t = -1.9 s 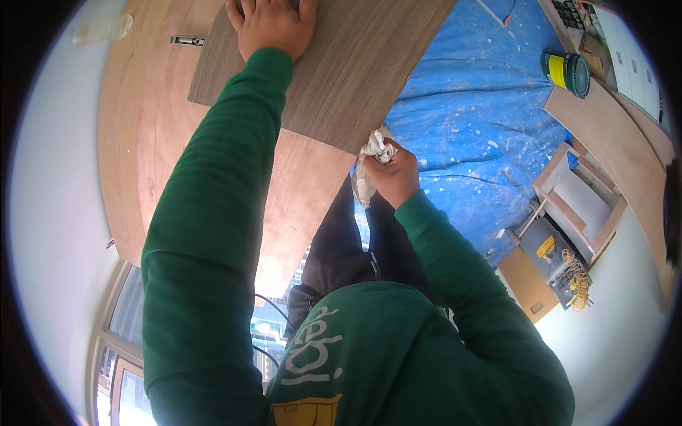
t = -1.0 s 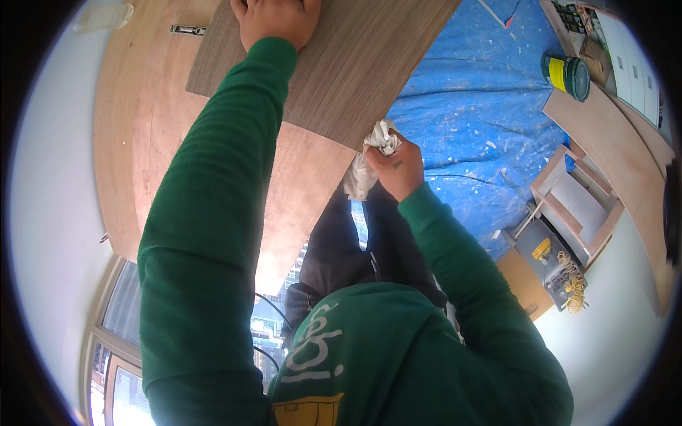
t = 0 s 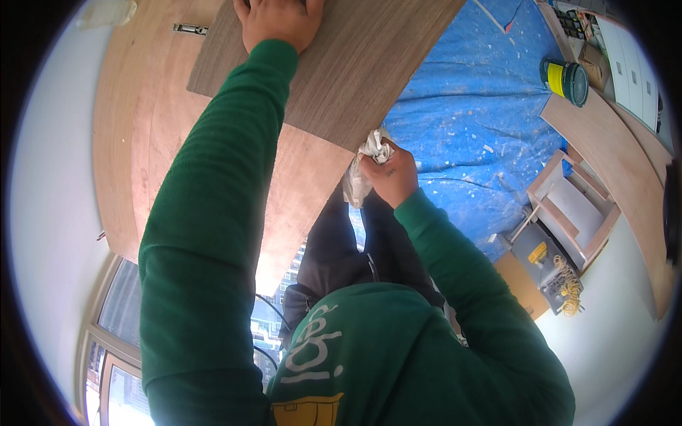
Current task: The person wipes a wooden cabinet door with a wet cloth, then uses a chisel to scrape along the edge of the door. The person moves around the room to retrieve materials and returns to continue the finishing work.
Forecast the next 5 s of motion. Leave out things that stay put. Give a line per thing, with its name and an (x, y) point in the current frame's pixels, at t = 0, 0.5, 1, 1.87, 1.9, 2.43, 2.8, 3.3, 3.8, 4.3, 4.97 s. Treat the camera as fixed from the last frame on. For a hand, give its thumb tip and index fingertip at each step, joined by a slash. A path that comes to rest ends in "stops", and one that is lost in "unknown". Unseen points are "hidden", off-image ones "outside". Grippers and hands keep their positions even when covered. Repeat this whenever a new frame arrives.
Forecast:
white cloth rag: (368, 159) (373, 151) (376, 167) (380, 136) (374, 145) (372, 162) (365, 150) (366, 146) (370, 137) (415, 70) outside
right hand: (362, 155)/(365, 151) (368, 149)/(368, 144) (379, 166)/(379, 163) (368, 137)/(372, 132) (366, 144)/(371, 136) (365, 162)/(368, 156) (359, 150)/(368, 145) (363, 143)/(369, 135) (366, 134)/(370, 129) (409, 64)/(407, 64) outside

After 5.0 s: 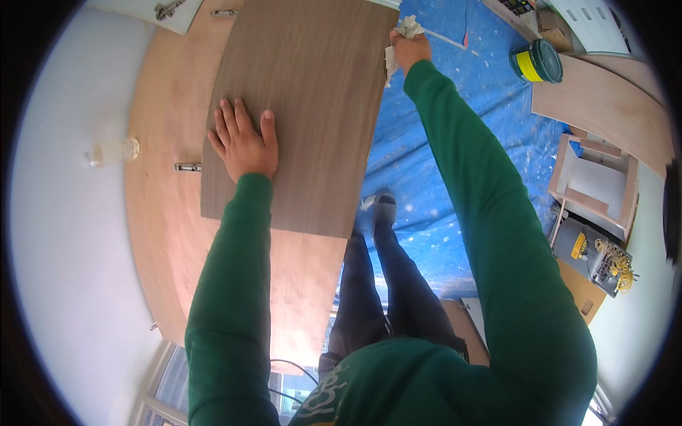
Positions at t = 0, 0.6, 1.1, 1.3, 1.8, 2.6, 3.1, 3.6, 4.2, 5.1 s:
white cloth rag: (404, 32) (406, 27) (387, 122) (363, 213) (381, 167) outside outside outside outside hidden
long metal file with black handle: hidden hidden hidden hidden hidden outside outside outside outside (466, 25)
right hand: (391, 34)/(396, 34) (393, 25)/(399, 25) (375, 115)/(374, 115) (352, 214)/(352, 208) (371, 170)/(371, 171) outside outside outside (442, 0)/(445, 11) (459, 20)/(440, 48)

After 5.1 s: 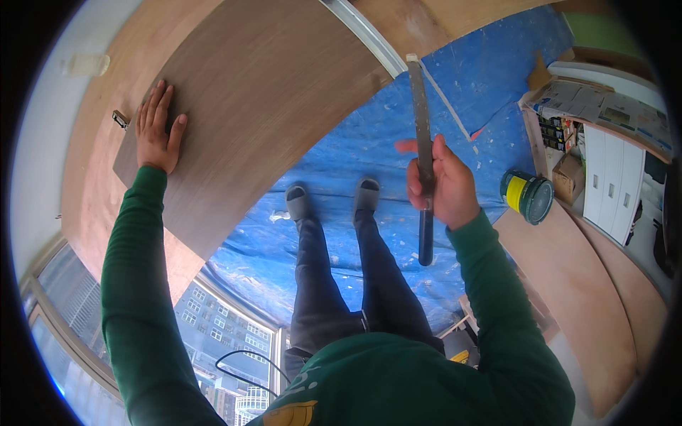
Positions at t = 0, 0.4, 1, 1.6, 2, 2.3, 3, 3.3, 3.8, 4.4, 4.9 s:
long metal file with black handle: (424, 158) (435, 126) (408, 115) (407, 108) (404, 110) (400, 85) (399, 91) (407, 100) (419, 90) (413, 72) (418, 95)
left hand: (180, 113)/(170, 85) (212, 62)/(195, 39) stops
right hand: (444, 135)/(398, 148) (424, 140)/(429, 112) (409, 143)/(406, 114) (411, 136)/(407, 108) (409, 139)/(404, 109) (403, 114)/(398, 84) (402, 113)/(399, 89) (406, 124)/(405, 99) (415, 110)/(417, 86) (387, 74)/(386, 77) (406, 118)/(410, 99)

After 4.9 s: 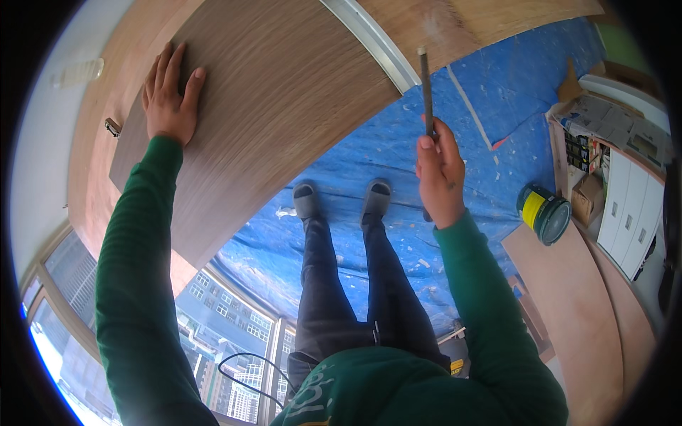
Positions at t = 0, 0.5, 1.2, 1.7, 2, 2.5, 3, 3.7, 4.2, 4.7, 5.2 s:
long metal file with black handle: (429, 122) (394, 139) (385, 119) (385, 146) (384, 101) (354, 193) (369, 146) (337, 163) (330, 154) (320, 157) (305, 165)
left hand: (199, 71)/(181, 45) (197, 72)/(177, 45) (199, 71)/(180, 44) (204, 67)/(183, 40) (207, 66)/(187, 39) (229, 143)/(217, 97) (228, 137)/(217, 93) (229, 137)/(216, 92) unknown
right hand: (415, 140)/(423, 116) (401, 163)/(401, 128) (389, 154)/(390, 116) (388, 177)/(390, 145) (386, 127)/(397, 94) (353, 214)/(361, 184) (361, 179)/(367, 147) (339, 189)/(338, 163) (330, 182)/(332, 155) (318, 183)/(320, 157) (307, 189)/(305, 166)

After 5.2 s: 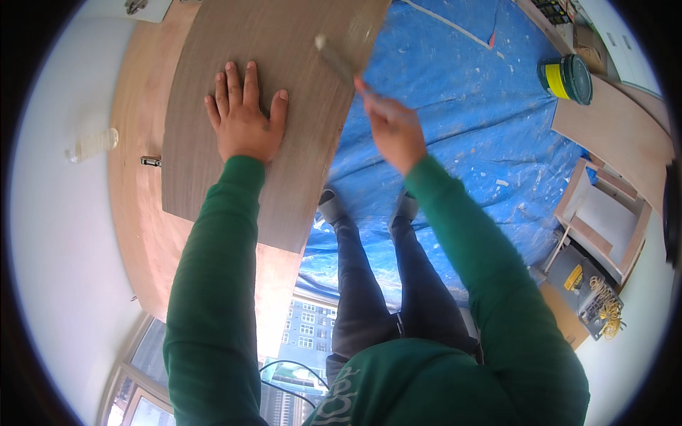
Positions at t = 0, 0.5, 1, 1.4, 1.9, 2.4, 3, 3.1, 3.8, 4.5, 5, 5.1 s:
long metal file with black handle: (357, 83) (371, 38) (388, 22) (363, 182) (354, 177) (354, 170) (349, 89) (351, 105) (340, 119) (344, 159) (348, 152) (349, 94)
right hand: (370, 107)/(358, 82) (381, 69)/(373, 39) (391, 49)/(389, 22) (382, 202)/(367, 177) (368, 191)/(354, 166) (367, 181)/(352, 155) (362, 130)/(352, 99) (363, 140)/(352, 111) (356, 149)/(341, 118) (359, 181)/(346, 155) (358, 172)/(348, 145) (360, 130)/(354, 101)

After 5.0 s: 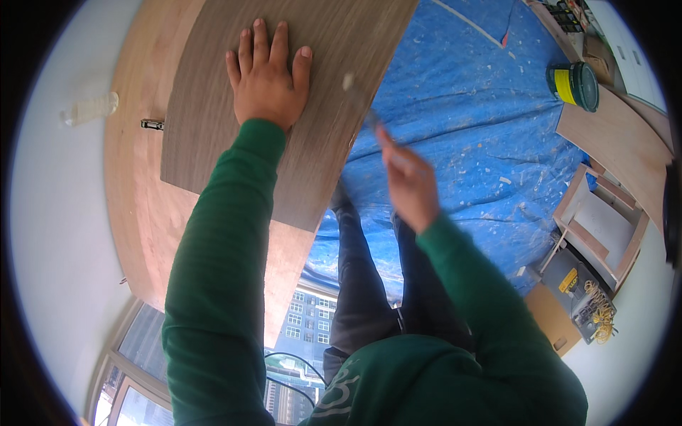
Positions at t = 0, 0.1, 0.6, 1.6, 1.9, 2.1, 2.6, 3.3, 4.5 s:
long metal file with black handle: (376, 126) (382, 66) (415, 45) (428, 156) (406, 158) (392, 178) (366, 203) (359, 204) (359, 180)
brown wood-grain cabinet door: (281, 70) (281, 70) (281, 70) (270, 82) (274, 89) stops
right hand: (385, 147)/(378, 118) (390, 104)/(386, 74) (414, 60)/(416, 33) (411, 173)/(408, 165) (406, 181)/(407, 149) (402, 207)/(399, 177) (385, 228)/(371, 207) (377, 216)/(365, 196) (380, 203)/(366, 174)

